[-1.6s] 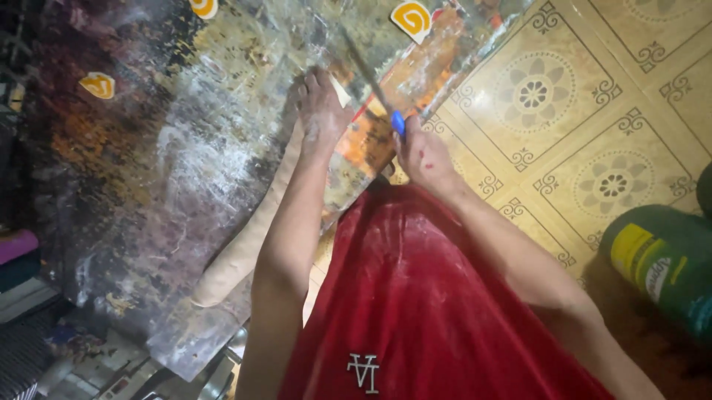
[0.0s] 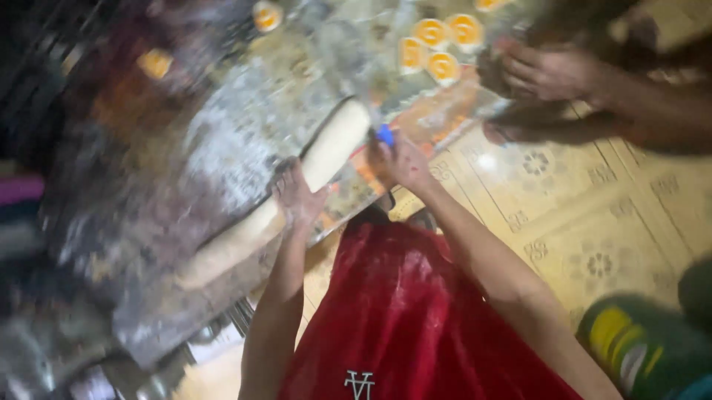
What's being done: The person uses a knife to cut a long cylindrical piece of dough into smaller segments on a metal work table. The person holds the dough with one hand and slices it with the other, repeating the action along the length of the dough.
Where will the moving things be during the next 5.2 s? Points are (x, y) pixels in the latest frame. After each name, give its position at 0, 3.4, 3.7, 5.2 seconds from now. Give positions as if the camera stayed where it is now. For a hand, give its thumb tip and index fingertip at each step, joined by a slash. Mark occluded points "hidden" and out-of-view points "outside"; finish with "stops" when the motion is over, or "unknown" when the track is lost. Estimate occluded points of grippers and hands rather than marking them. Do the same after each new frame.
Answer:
long rolled dough log: (274, 213) (239, 222) (256, 208) (278, 174)
knife with blue handle: (376, 117) hidden (290, 184) (428, 122)
left hand: (328, 189)/(295, 160) (268, 221)/(224, 208) (313, 191)/(283, 166) (380, 113)/(355, 72)

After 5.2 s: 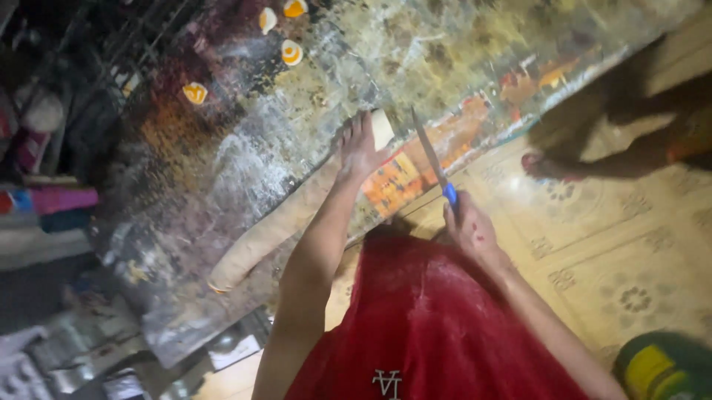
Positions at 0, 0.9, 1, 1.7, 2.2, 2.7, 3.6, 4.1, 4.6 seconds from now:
long rolled dough log: (291, 213) (312, 200) (311, 197) (314, 195) (309, 206) (307, 206) (309, 202) (304, 208) (303, 203)
knife with blue handle: (435, 164) (399, 101) (404, 116) (402, 111) (433, 140) (409, 131) (397, 118) (403, 133) (395, 129)
left hand: (389, 151)/(364, 112) (400, 132)/(386, 103) (403, 133)/(386, 101) (399, 132)/(386, 109) (400, 133)/(383, 109) (397, 138)/(380, 112) (398, 133)/(384, 112) (395, 140)/(377, 114) (396, 136)/(377, 111)
right hand: (445, 205)/(451, 198) (415, 144)/(423, 145) (421, 157)/(431, 158) (415, 147)/(425, 147) (437, 172)/(446, 170) (420, 166)/(435, 168) (414, 157)/(422, 150) (423, 164)/(431, 171) (409, 164)/(421, 157)

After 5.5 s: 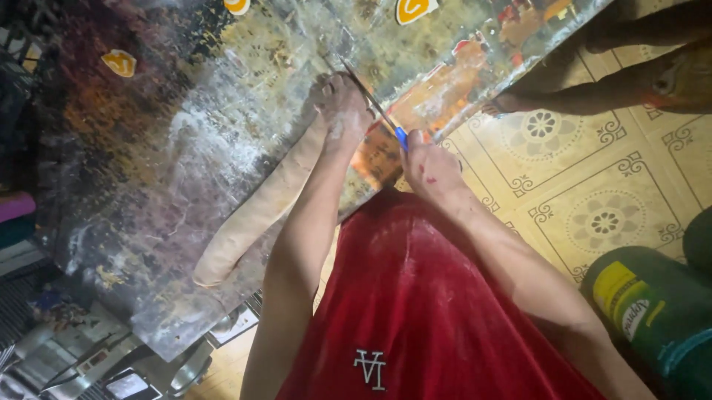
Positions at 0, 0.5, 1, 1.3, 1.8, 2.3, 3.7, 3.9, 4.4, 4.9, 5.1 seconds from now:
long rolled dough log: (278, 191) (277, 188) (272, 193) (269, 193) (264, 196) (264, 198) stops
knife with blue handle: (379, 109) (362, 90) (372, 113) (353, 95) (357, 98) (361, 114) (356, 116) (353, 114) (344, 93) (361, 112) (351, 121)
left hand: (367, 112)/(341, 76) (368, 104)/(345, 80) (373, 115)/(339, 79) (353, 115)/(340, 83) (362, 113)/(337, 80) (357, 118)/(333, 83) (353, 123)/(331, 87) (355, 125)/(332, 87) (352, 115)/(335, 89) (352, 125)/(329, 89) (351, 125)/(331, 90)
right hand: (397, 146)/(411, 143) (383, 130)/(394, 127) (391, 147)/(404, 148) (373, 132)/(385, 129) (376, 141)/(388, 125) (383, 155)/(396, 154) (379, 157)/(393, 156) (373, 149)/(384, 146) (369, 134)/(376, 120) (384, 152)/(394, 151) (369, 157)/(383, 158)

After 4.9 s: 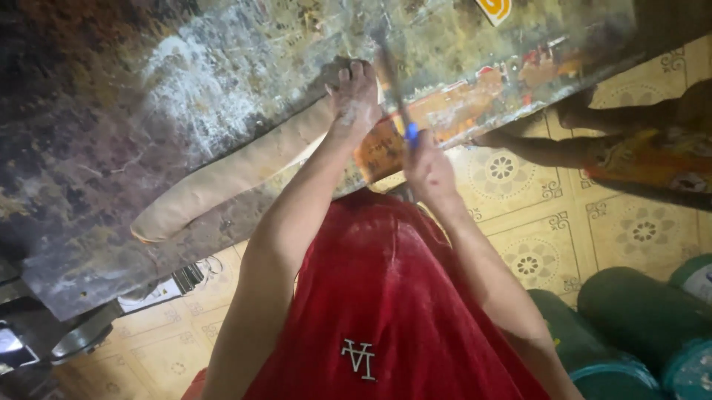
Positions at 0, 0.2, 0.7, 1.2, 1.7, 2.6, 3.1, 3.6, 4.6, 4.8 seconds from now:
knife with blue handle: (398, 99) (389, 104) (377, 80) (403, 104) (377, 84) (387, 110) (380, 101) (421, 94) (378, 107) (441, 86)
right hand: (409, 144)/(417, 147) (397, 144)/(406, 150) (387, 127)/(403, 113) (407, 144)/(415, 149) (388, 131)/(401, 125) (395, 154)/(405, 155) (388, 143)/(400, 147) (415, 142)/(421, 143) (387, 151)/(397, 144) (437, 127)/(428, 120)

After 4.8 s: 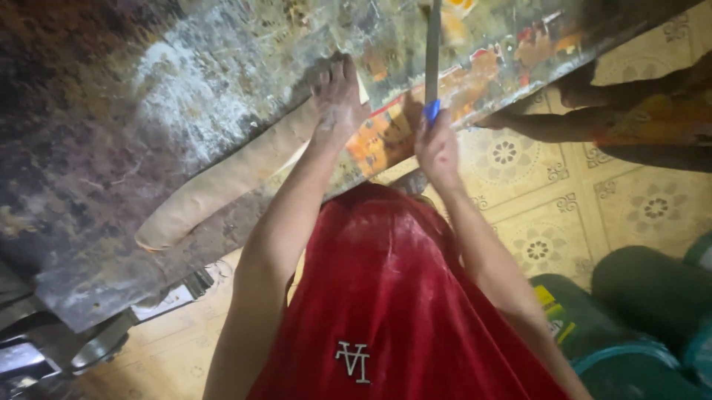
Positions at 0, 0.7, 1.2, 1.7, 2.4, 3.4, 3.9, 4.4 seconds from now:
knife with blue handle: (432, 72) (362, 84) (358, 70) (388, 97) (358, 89) (352, 74) (358, 83) (376, 105)
left hand: (368, 105)/(344, 57) (348, 103)/(342, 72) (367, 103)/(347, 69) (364, 112)/(341, 66) (362, 112)/(341, 73) (350, 106)/(342, 78) (363, 108)/(345, 72) (362, 115)/(342, 73)
right hand: (431, 115)/(421, 109) (376, 127)/(385, 130) (370, 120)/(382, 112) (397, 138)/(407, 140) (370, 130)/(383, 131) (368, 123)/(381, 121) (373, 131)/(383, 126) (392, 145)/(400, 151)

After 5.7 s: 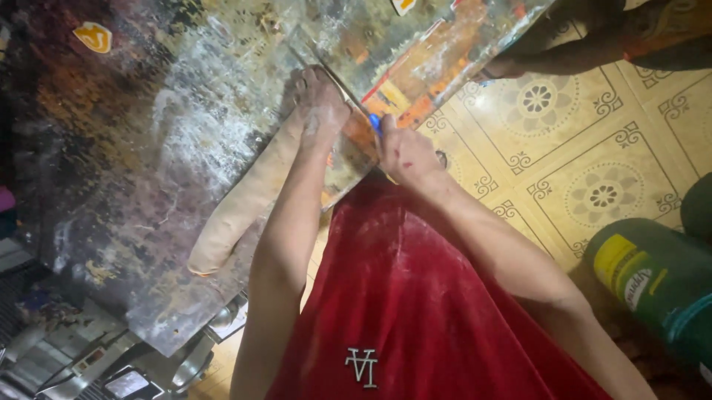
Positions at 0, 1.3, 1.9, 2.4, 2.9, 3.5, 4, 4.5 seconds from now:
knife with blue handle: (349, 96) (377, 84) (341, 91) (332, 77) (354, 101) (342, 90) (383, 86) (323, 76)
left hand: (344, 103)/(321, 72) (352, 107)/(318, 67) (340, 103)/(318, 79) (345, 106)/(324, 79) (355, 109)/(321, 76) (345, 106)/(319, 81) (352, 109)/(315, 72) (337, 109)/(320, 87)
right hand: (375, 133)/(387, 135) (393, 123)/(400, 126) (358, 128)/(377, 122) (351, 121)/(366, 113) (378, 134)/(390, 135) (361, 134)/(378, 128) (390, 129)/(400, 130) (344, 119)/(362, 116)

